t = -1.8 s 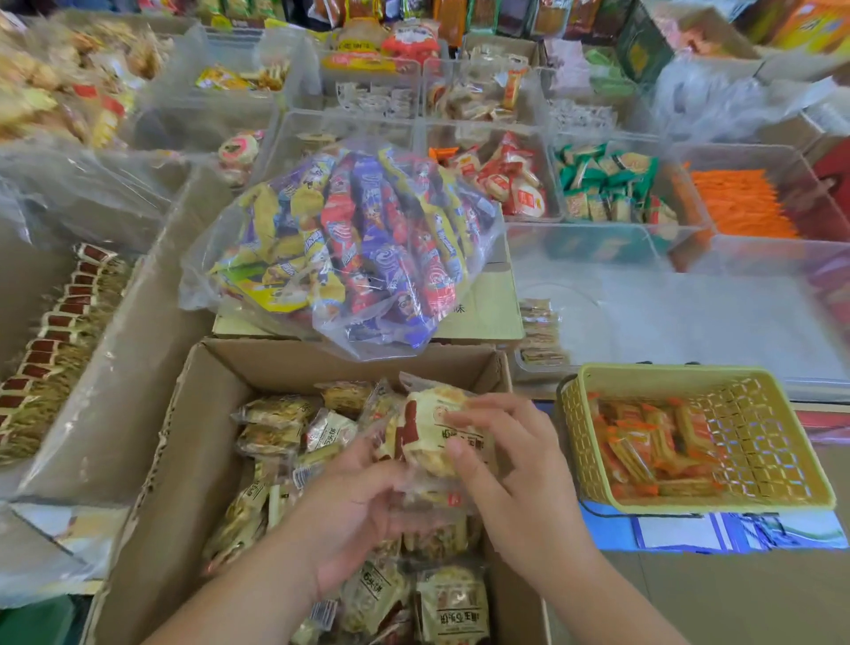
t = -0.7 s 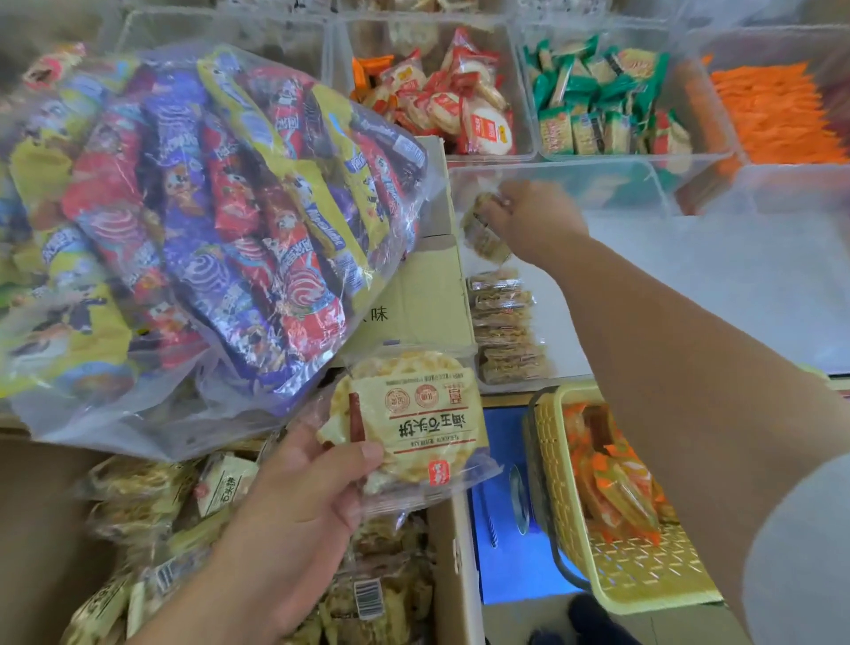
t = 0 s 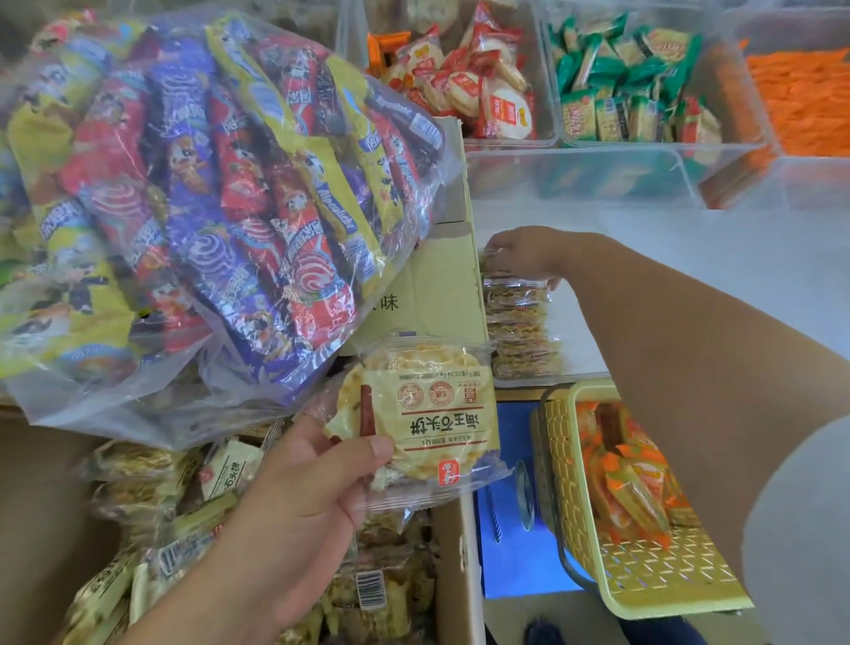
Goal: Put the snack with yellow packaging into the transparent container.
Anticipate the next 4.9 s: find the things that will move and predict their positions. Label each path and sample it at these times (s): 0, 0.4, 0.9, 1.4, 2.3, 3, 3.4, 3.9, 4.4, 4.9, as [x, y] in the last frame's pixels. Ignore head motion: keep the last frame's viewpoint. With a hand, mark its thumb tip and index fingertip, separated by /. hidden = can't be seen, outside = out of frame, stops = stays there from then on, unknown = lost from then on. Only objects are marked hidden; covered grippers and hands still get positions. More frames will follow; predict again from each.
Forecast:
yellow cracker packet: [418, 415] [417, 417] [363, 492] [560, 279] [502, 250] [514, 249] stops
yellow cracker packet: hidden hidden hidden [354, 447] [377, 437] outside outside outside outside outside
yellow cracker packet: hidden hidden hidden hidden hidden hidden hidden hidden [239, 573] [260, 596]
left hand: [391, 463]/[376, 394] [390, 456]/[382, 388] [352, 502]/[352, 447] [328, 442]/[347, 401] [373, 426]/[371, 412] outside/[318, 535] outside/[338, 570] outside/[335, 600] [237, 577]/[203, 579] [262, 638]/[198, 624]
right hand: [489, 256]/[486, 248] [497, 242]/[492, 216] [363, 597]/[363, 464] [592, 302]/[577, 257] [501, 235]/[496, 218] outside outside outside outside/[450, 643] outside

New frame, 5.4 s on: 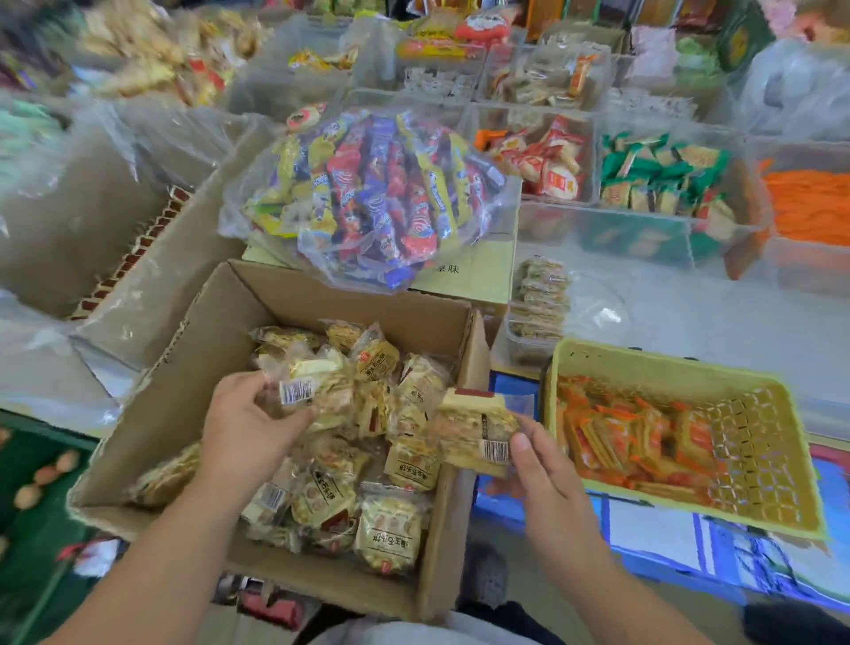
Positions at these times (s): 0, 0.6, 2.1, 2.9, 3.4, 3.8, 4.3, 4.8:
yellow cracker packet: [478, 430] [453, 411] [577, 221] [536, 260] [546, 249] stops
yellow cracker packet: [316, 390] [324, 449] [520, 277] [507, 265] [531, 272] [598, 292] [633, 298] [615, 310]
yellow cracker packet: hidden hidden hidden hidden hidden hidden [533, 339] [562, 326]
yellow cracker packet: hidden hidden [542, 316] [533, 297] [548, 322] [549, 346] [551, 378] [584, 366]
left hand: [313, 409]/[288, 399] [335, 456]/[311, 442] [534, 289]/[497, 278] [522, 286]/[481, 265] [545, 294]/[509, 277] [532, 284]/[550, 291] [525, 327]/[515, 319] [560, 306]/[549, 302]
right hand: [513, 429]/[489, 411] [486, 402]/[458, 398] [589, 223]/[579, 217] [538, 245]/[529, 255] [602, 233]/[565, 216] [620, 286]/[610, 238] [634, 319]/[638, 287] [621, 351]/[619, 309]

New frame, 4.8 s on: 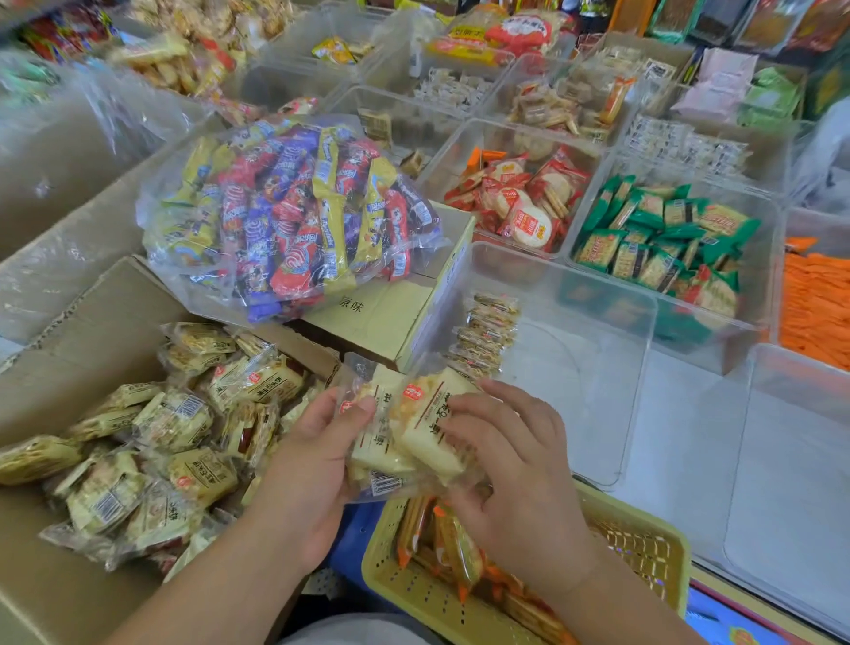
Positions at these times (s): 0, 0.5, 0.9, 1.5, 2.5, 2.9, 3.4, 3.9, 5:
yellow cracker packet: [436, 423] [486, 385] [515, 269] [485, 289] [495, 287] stops
yellow cracker packet: [377, 423] [408, 384] [410, 357] [415, 342] [409, 337] [404, 339] [452, 390] [527, 419] hidden
yellow cracker packet: [381, 479] [393, 437] [401, 409] hidden [402, 393] [396, 398] [422, 402] [372, 422] [497, 391]
left hand: [374, 400]/[382, 387] [397, 368]/[399, 362] [394, 350]/[397, 345] [393, 345]/[396, 339] [380, 340]/[389, 332] [371, 338]/[385, 329] [416, 408]/[444, 384] [356, 409]/[367, 382] [452, 373]/[460, 367]
right hand: [453, 467]/[444, 421] [494, 400]/[488, 366] [534, 279]/[521, 258] [496, 286]/[489, 292] [523, 296]/[518, 316] [521, 301]/[524, 331] [428, 404]/[438, 375] [527, 429]/[529, 414] [537, 374]/[507, 386]

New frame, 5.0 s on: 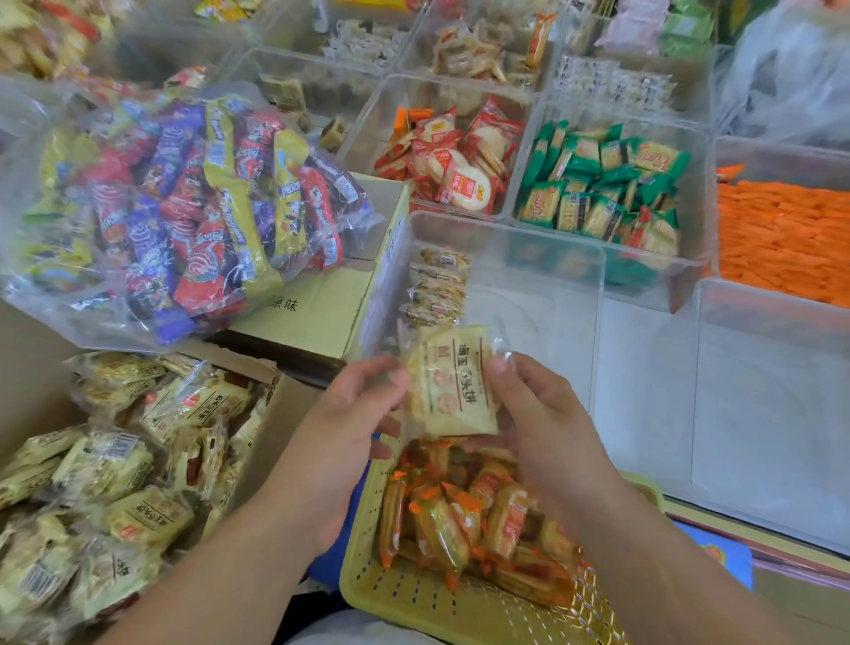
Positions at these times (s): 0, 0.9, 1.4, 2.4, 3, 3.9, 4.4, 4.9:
yellow cracker packet: [454, 380] [511, 347] [469, 394] hidden hidden hidden hidden hidden
yellow cracker packet: hidden hidden hidden [193, 613] [193, 613] [187, 635] [155, 608] [76, 577]
yellow cracker packet: hidden hidden hidden hidden [110, 592] [119, 590] [63, 562] outside
left hand: [403, 370]/[411, 361] [438, 426]/[416, 381] [433, 433]/[416, 396] [56, 577]/[66, 491] [103, 595]/[123, 511] [97, 601]/[147, 502] [61, 563]/[90, 491] outside
right hand: [493, 357]/[465, 372] [521, 362]/[511, 340] [466, 396]/[468, 392] [112, 619]/[163, 547] [125, 608]/[174, 555] outside/[192, 589] [115, 640]/[151, 586] outside/[5, 545]

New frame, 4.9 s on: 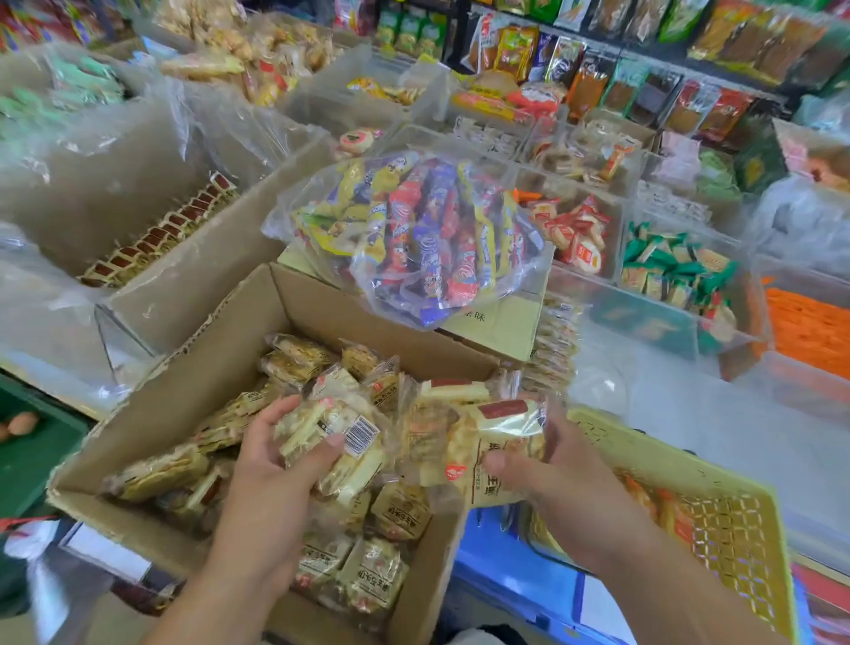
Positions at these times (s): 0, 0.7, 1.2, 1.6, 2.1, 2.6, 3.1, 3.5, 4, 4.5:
yellow cracker packet: [494, 450] [635, 444] [664, 384] [604, 396] [593, 399] hidden hidden hidden [601, 402] [601, 402]
yellow cracker packet: [436, 423] hidden hidden hidden hidden [625, 453] [652, 387] [662, 364] [604, 380] [593, 385]
yellow cracker packet: [335, 439] [563, 453] [597, 416] [583, 410] [574, 415] [623, 482] [615, 479] [572, 443] [567, 436] [565, 433]
left hand: [343, 436]/[305, 391] [589, 436]/[558, 413] [603, 405]/[589, 391] [588, 396]/[570, 383] [570, 396]/[556, 388] [601, 389]/[610, 405] [638, 435]/[599, 422] [583, 426]/[550, 400] [577, 417]/[547, 394] [570, 413]/[540, 393]
right hand: [473, 466]/[485, 411] [649, 441]/[643, 405] [678, 390]/[661, 373] [619, 390]/[602, 387] [594, 396]/[585, 383] [655, 462]/[637, 422] [690, 392]/[669, 386] [693, 370]/[684, 361] [618, 376]/[605, 370] [593, 374]/[589, 379]

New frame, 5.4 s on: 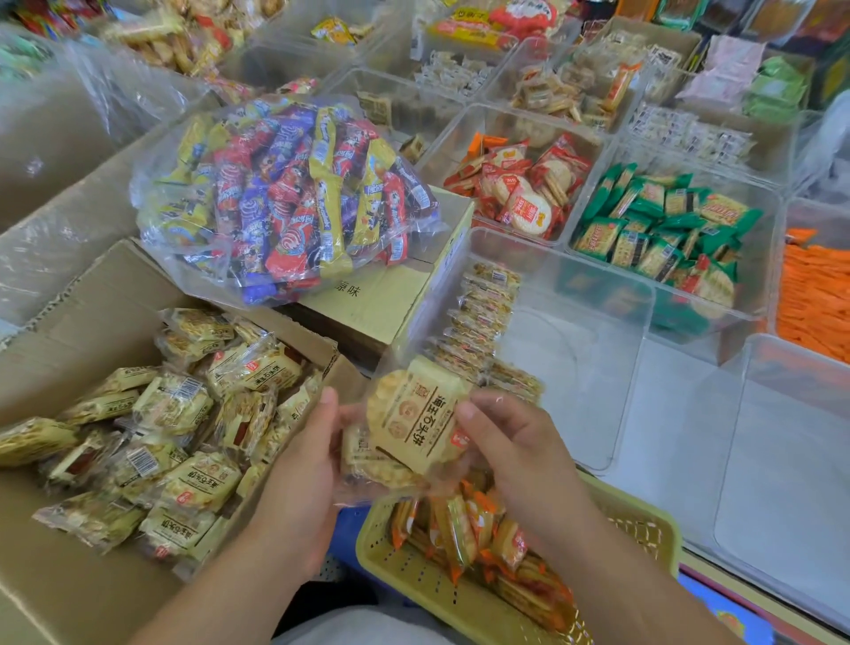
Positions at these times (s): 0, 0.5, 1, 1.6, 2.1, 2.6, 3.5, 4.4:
yellow cracker packet: [421, 414] [410, 424] [558, 331] [514, 365] [518, 365] [522, 365] hidden hidden
yellow cracker packet: [379, 461] [403, 477] [401, 432] [400, 411] [511, 376] [541, 336] [514, 349] hidden
left hand: [331, 392]/[389, 408] [385, 414]/[402, 409] [366, 399]/[394, 400] [369, 399]/[392, 385] [505, 472]/[508, 450] [477, 433]/[448, 385] [452, 456]/[450, 395] [45, 431]/[93, 369]
right hand: [454, 406]/[440, 404] [468, 464]/[412, 413] [567, 338]/[563, 339] [512, 352]/[522, 340] [526, 343]/[483, 355] [559, 345]/[544, 339] [500, 345]/[520, 326] [166, 508]/[236, 471]

